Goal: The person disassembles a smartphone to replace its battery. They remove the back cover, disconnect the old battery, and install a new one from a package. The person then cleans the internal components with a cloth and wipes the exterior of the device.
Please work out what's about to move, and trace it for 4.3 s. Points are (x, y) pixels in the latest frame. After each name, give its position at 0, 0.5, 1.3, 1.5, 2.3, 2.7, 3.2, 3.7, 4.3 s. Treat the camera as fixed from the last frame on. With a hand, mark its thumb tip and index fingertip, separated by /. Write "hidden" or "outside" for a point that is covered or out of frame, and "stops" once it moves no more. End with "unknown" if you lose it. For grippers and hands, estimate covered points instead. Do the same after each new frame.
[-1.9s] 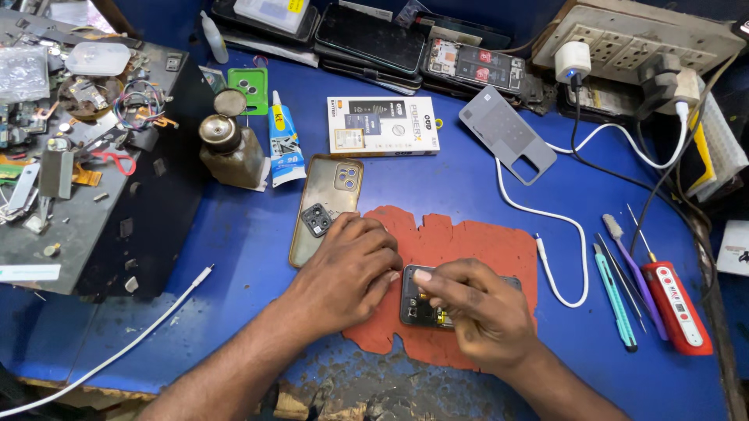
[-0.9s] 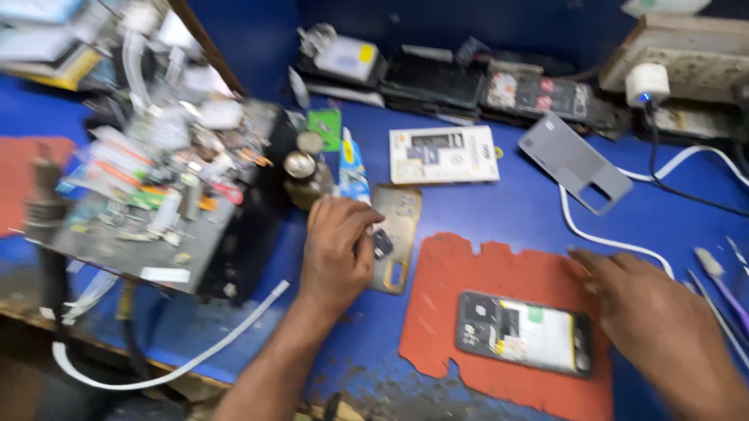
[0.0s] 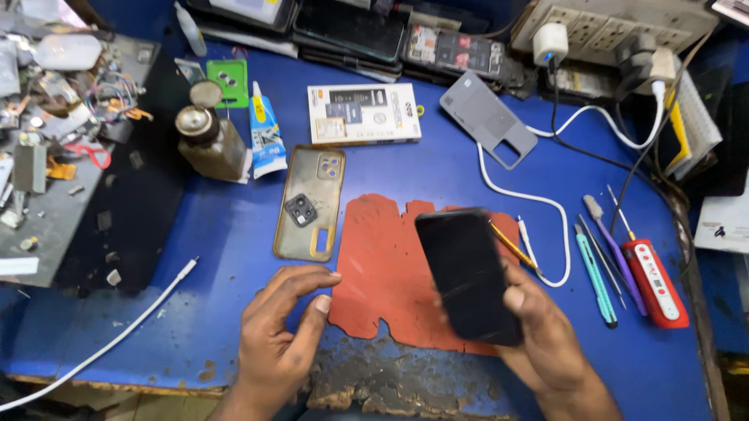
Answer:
smartphone with exposed battery: (468, 276) (462, 295) (380, 180) (319, 165) (103, 164) (97, 169) (96, 175) stops
left hand: (323, 297)/(329, 279) (336, 303)/(344, 284) outside outside outside outside outside outside outside
right hand: (502, 297)/(465, 260) (485, 292)/(446, 274) (381, 202)/(374, 176) (310, 182)/(304, 158) (20, 179)/(24, 126) (0, 183)/(7, 133) (4, 196)/(10, 131) outside/(8, 132) outside/(13, 134)

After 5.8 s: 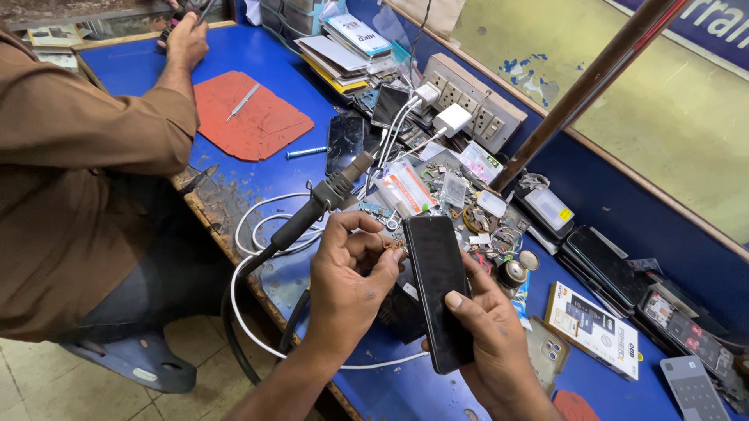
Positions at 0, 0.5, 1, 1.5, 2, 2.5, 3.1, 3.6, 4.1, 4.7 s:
smartphone with exposed battery: (439, 292) (439, 294) (523, 353) outside outside outside outside outside outside outside
SIM tray with memory card: (398, 246) (394, 249) (465, 338) (528, 419) outside (548, 367) (559, 376) stops
left hand: (398, 254)/(377, 228) (390, 256)/(371, 233) (437, 326)/(440, 298) outside outside (549, 349)/(549, 346) outside/(610, 405) outside/(592, 399) outside/(589, 404) outside/(598, 410)
right hand: (450, 298)/(448, 253) (440, 310)/(466, 252) (523, 376)/(559, 313) outside outside outside outside outside outside outside

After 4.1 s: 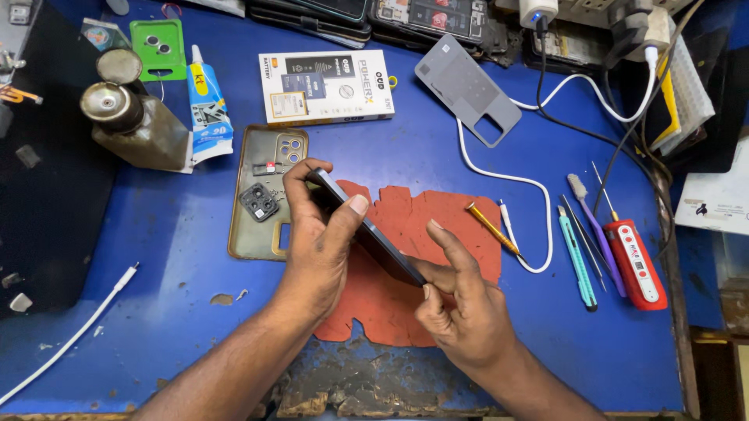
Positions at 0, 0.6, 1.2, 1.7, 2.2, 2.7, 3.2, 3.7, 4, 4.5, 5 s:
smartphone with exposed battery: (372, 232) (373, 235) (373, 234) (368, 227) (396, 255) (420, 268) (443, 294) (440, 257) (381, 234) (383, 249) (383, 239)
dark phone mid-frame: (336, 191) (339, 194) (357, 203) hidden hidden hidden hidden hidden (336, 194) hidden hidden
left hand: (358, 202)/(326, 167) (365, 208)/(331, 169) (369, 230)/(345, 175) (403, 256)/(366, 193) (431, 277)/(394, 215) (414, 290)/(429, 241) (425, 298)/(459, 245) (427, 277)/(387, 188) (356, 205)/(333, 170) (383, 227)/(348, 188) (399, 253)/(374, 198)
right hand: (426, 287)/(443, 226) (426, 288)/(441, 226) (410, 265)/(426, 200) (390, 228)/(409, 161) (430, 259)/(454, 186) (453, 282)/(473, 212) (466, 293)/(460, 198) (507, 247)/(528, 165) (455, 293)/(482, 248) (429, 291)/(443, 235) (414, 264)/(439, 218)

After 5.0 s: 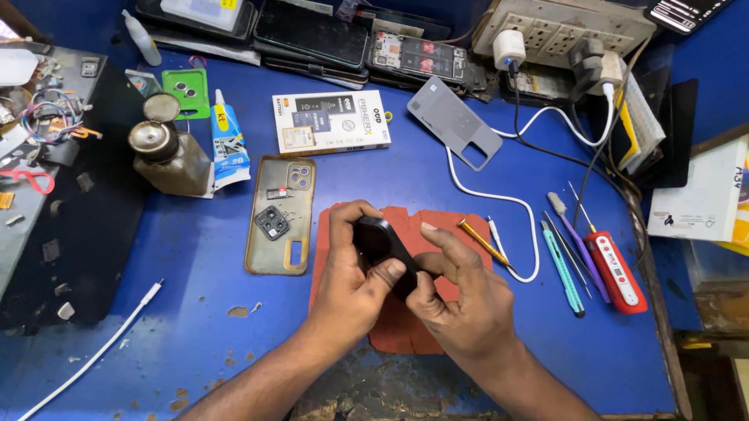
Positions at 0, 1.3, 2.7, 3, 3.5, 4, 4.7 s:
smartphone with exposed battery: (386, 251) (424, 292) (419, 298) (416, 298) stops
left hand: (401, 265)/(377, 216) (420, 305)/(417, 242) (398, 349)/(413, 264) (393, 340)/(403, 267) (391, 335)/(407, 286) (387, 336)/(404, 286) (378, 340)/(390, 273)
right hand: (415, 272)/(434, 229) (450, 306)/(456, 236) (472, 323)/(469, 317) (468, 332)/(460, 306) (451, 343)/(444, 303) (450, 339)/(442, 303) (447, 341)/(434, 319)

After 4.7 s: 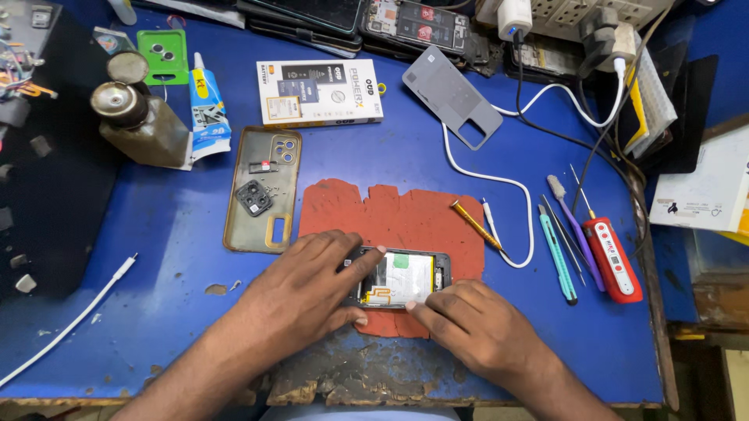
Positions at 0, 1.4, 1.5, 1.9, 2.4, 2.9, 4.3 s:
smartphone with exposed battery: (398, 278) (393, 267) (393, 272) (397, 276) (389, 274) (358, 275) (385, 275)
dark phone mid-frame: (360, 281) (361, 271) (356, 280) (359, 281) (349, 286) (340, 284) (337, 276)
left hand: (360, 322)/(375, 254) (374, 303)/(366, 253) (368, 315)/(366, 255) (365, 321)/(376, 250) (357, 318)/(364, 239) (349, 318)/(358, 230) (356, 312)/(353, 217)
right hand: (432, 325)/(419, 302) (416, 291)/(411, 274) (413, 309)/(408, 291) (413, 324)/(409, 303) (402, 317)/(391, 299) (361, 327)/(379, 303) (440, 251)/(433, 239)

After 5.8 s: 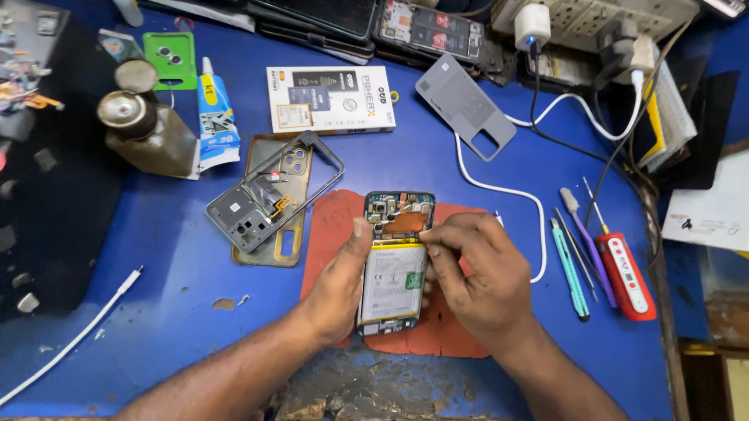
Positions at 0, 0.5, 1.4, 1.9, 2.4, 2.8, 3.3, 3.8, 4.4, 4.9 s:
smartphone with exposed battery: (394, 264) (398, 273) (374, 258) (368, 254) (368, 243) (367, 243) (370, 246) (366, 250) (376, 261) (369, 256)
left hand: (353, 219)/(427, 248) (373, 248)/(419, 274) (329, 245)/(395, 220) (324, 230)/(389, 211) (386, 255)/(399, 234) (394, 260)/(404, 243) (392, 264)/(402, 211) (381, 266)/(391, 212) (377, 257)/(396, 237) (389, 264)/(400, 237)
right hand: (436, 246)/(433, 232) (439, 254)/(437, 250) (398, 276)/(425, 239) (410, 264)/(423, 231) (402, 256)/(414, 242) (411, 257)/(424, 254) (420, 247)/(421, 247) (415, 252)/(419, 253) (388, 290)/(418, 267) (405, 267)/(412, 259)

